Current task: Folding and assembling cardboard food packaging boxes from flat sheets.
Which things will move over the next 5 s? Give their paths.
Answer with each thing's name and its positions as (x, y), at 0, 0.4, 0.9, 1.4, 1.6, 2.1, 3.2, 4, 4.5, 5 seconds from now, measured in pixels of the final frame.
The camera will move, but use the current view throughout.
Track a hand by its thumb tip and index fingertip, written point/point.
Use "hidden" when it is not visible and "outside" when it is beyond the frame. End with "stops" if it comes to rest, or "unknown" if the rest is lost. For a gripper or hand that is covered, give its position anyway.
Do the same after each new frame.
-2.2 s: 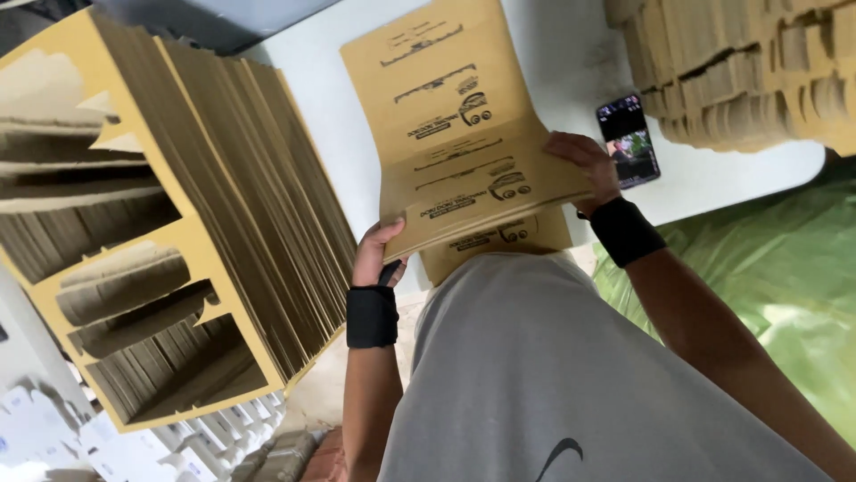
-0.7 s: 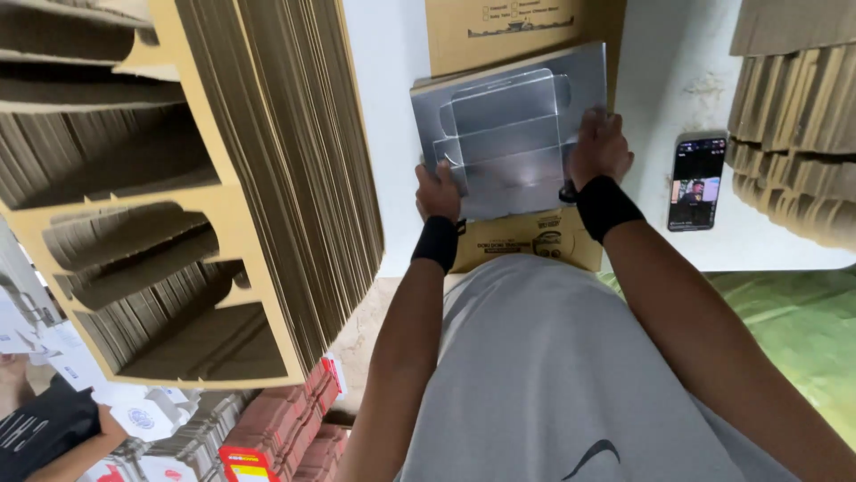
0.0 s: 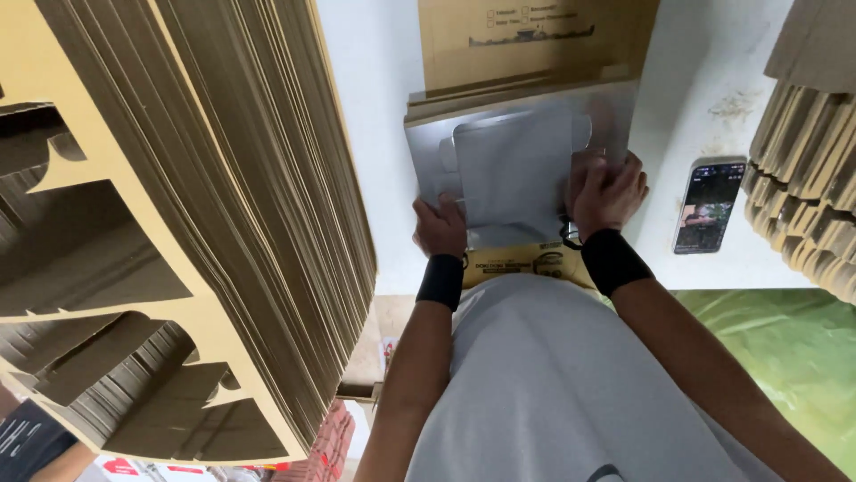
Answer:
bunch of printed brown cardboard sheets: (519, 158) (519, 170) (522, 170) (530, 253) (530, 254) (521, 195) (524, 202) (521, 197) (524, 190) (519, 200)
left hand: (446, 195)/(430, 197) (446, 198)/(434, 208) (441, 193)/(426, 198) (403, 307)/(441, 306) (479, 350)/(470, 329) (454, 282)/(442, 266) (461, 314)/(441, 275) (452, 291)/(441, 287) (490, 295)/(487, 288) (499, 293)/(494, 298)
right hand: (604, 161)/(619, 158) (599, 181)/(624, 173) (598, 182)/(624, 176) (670, 323)/(616, 295) (597, 335)/(598, 306) (584, 279)/(603, 248) (586, 315)/(581, 272) (465, 289)/(475, 301) (467, 287)/(480, 303) (509, 313)/(533, 322)

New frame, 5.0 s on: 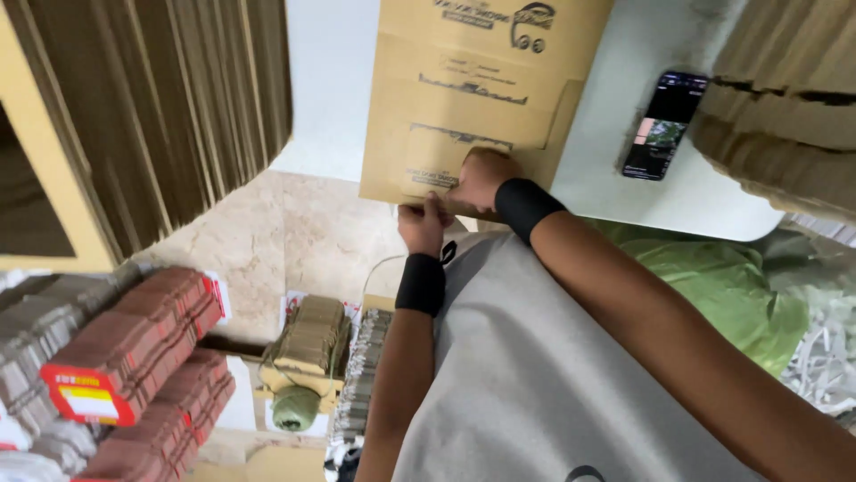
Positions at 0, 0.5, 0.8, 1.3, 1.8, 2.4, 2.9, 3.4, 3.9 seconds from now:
bunch of printed brown cardboard sheets: (481, 67) (484, 67) (492, 54) (483, 47) (471, 40) (484, 46) (479, 37) (473, 18) (483, 18)
left hand: (435, 194)/(427, 204) (434, 195)/(428, 201) (376, 167)/(366, 170) (410, 175)/(380, 170) (413, 167)/(382, 163) (400, 139)/(369, 133) (382, 95)/(374, 94) (389, 79)/(368, 88) (403, 48)/(379, 57)
right hand: (446, 198)/(472, 210) (459, 187)/(472, 195) (448, 170)/(470, 190) (407, 170)/(422, 185) (403, 162)/(417, 172) (403, 161)/(419, 175) (429, 121)/(436, 148) (393, 77)/(412, 104) (398, 79)/(412, 114)

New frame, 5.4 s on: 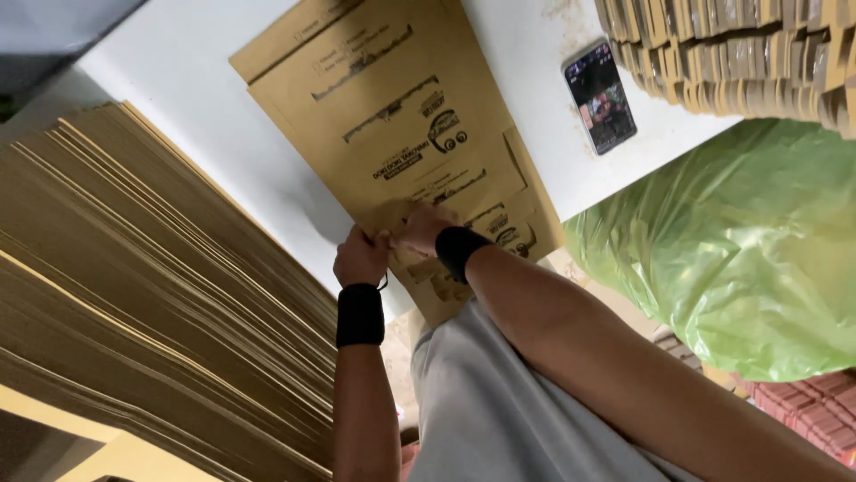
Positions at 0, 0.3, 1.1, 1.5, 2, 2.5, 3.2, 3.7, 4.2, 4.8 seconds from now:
bunch of printed brown cardboard sheets: (412, 158) (412, 149) (430, 154) (436, 152) (424, 150) (421, 147) (424, 158) (424, 151) (427, 163) (422, 156)
left hand: (384, 229)/(372, 236) (397, 236)/(389, 244) (413, 244)/(401, 241) (412, 252)/(401, 256) (419, 251)/(406, 257) (414, 257)/(403, 260) (433, 248)/(422, 261) (438, 273)/(408, 271) (448, 290)/(396, 267) (512, 171)/(438, 142)
right hand: (389, 235)/(414, 244) (413, 228)/(422, 233) (411, 221)/(424, 231) (426, 264)/(451, 270) (421, 265)/(453, 271) (431, 266)/(448, 271) (445, 259)/(452, 262) (464, 228)/(473, 232) (525, 206)/(533, 197) (514, 213)/(520, 221)

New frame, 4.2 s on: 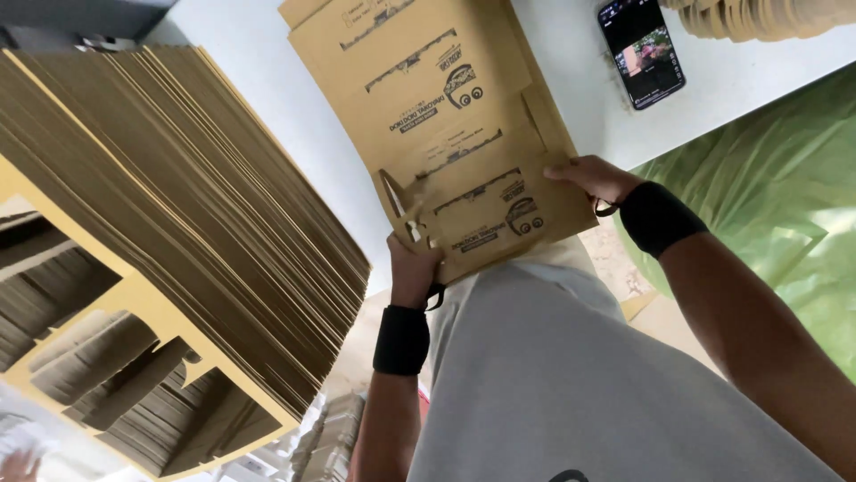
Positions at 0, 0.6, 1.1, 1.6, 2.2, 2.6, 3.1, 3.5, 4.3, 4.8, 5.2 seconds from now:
left hand: (446, 245)/(403, 222) (521, 131)/(446, 98) (550, 170)/(476, 118) (549, 171)/(480, 117) (534, 206)/(498, 130) (533, 210)/(491, 128) (531, 203)/(493, 128) (524, 197)/(485, 125) (524, 169)/(473, 119) (518, 180)/(478, 126) (525, 180)/(477, 123)
right hand: (538, 173)/(556, 171) (530, 183)/(539, 195) (558, 179)/(563, 177) (557, 181)/(561, 177) (536, 197)/(545, 199) (514, 191)/(528, 194) (542, 193)/(545, 206) (547, 164)/(566, 169) (529, 168)/(544, 177) (516, 167)/(533, 183) (534, 151)/(528, 179)

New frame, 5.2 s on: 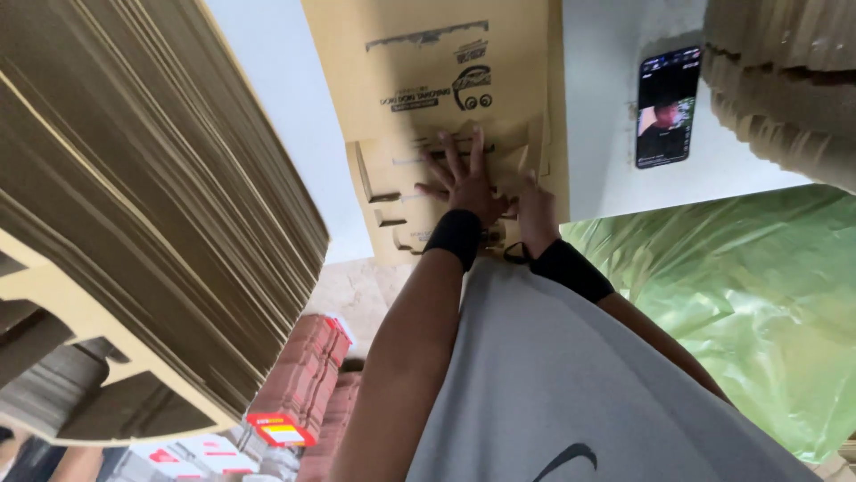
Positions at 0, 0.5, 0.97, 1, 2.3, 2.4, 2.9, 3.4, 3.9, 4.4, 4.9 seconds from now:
bunch of printed brown cardboard sheets: (441, 107) (445, 106) (445, 99) (443, 99) (441, 90) (446, 93) (448, 73) (458, 78) (467, 59) (453, 63) (448, 75)
left hand: (504, 200)/(475, 129) (510, 202)/(475, 130) (485, 194)/(461, 142) (488, 187)/(454, 137) (486, 139)/(377, 122) (485, 139)/(379, 122) (480, 123)/(388, 105) (476, 129)/(412, 108) (497, 125)/(396, 122) (457, 237)/(443, 195) (448, 238)/(449, 227)
right hand: (523, 177)/(509, 203) (540, 166)/(536, 187) (527, 117)/(548, 119) (525, 111)/(545, 117) (516, 98)/(517, 108) (515, 92)/(519, 103) (499, 97)/(528, 83) (492, 107)/(514, 96) (534, 75)/(542, 88) (561, 109)/(572, 96) (564, 244)/(569, 239)

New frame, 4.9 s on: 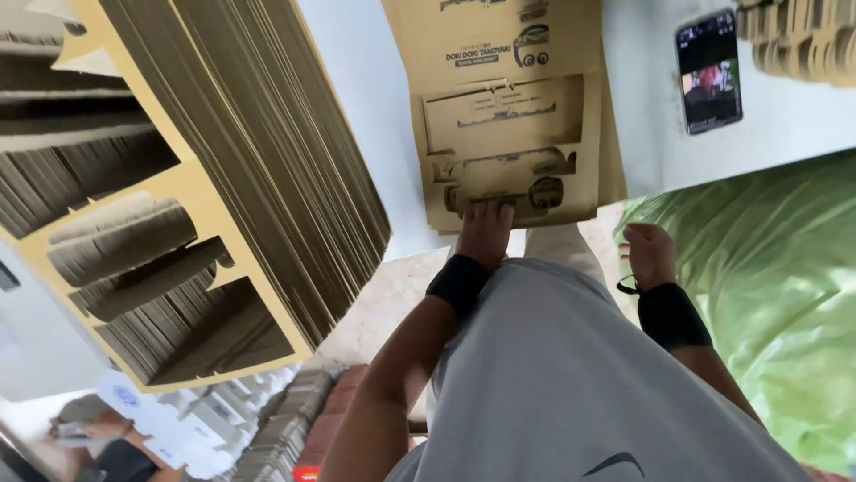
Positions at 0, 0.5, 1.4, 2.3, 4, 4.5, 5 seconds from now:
bunch of printed brown cardboard sheets: (498, 74) (497, 88) (511, 104) (494, 92) (506, 91) (533, 88) outside
bunch of die-cut cardboard box blanks: (503, 150) (507, 154) (531, 176) hidden hidden hidden hidden
left hand: (503, 227)/(504, 215) (507, 200)/(502, 189) (511, 175)/(505, 160) (520, 220)/(507, 217) (526, 221)/(508, 207) (524, 198)/(515, 189) (601, 154)/(601, 60)
right hand: (623, 229)/(628, 226) (556, 224)/(563, 218) (542, 195)/(554, 195) unknown

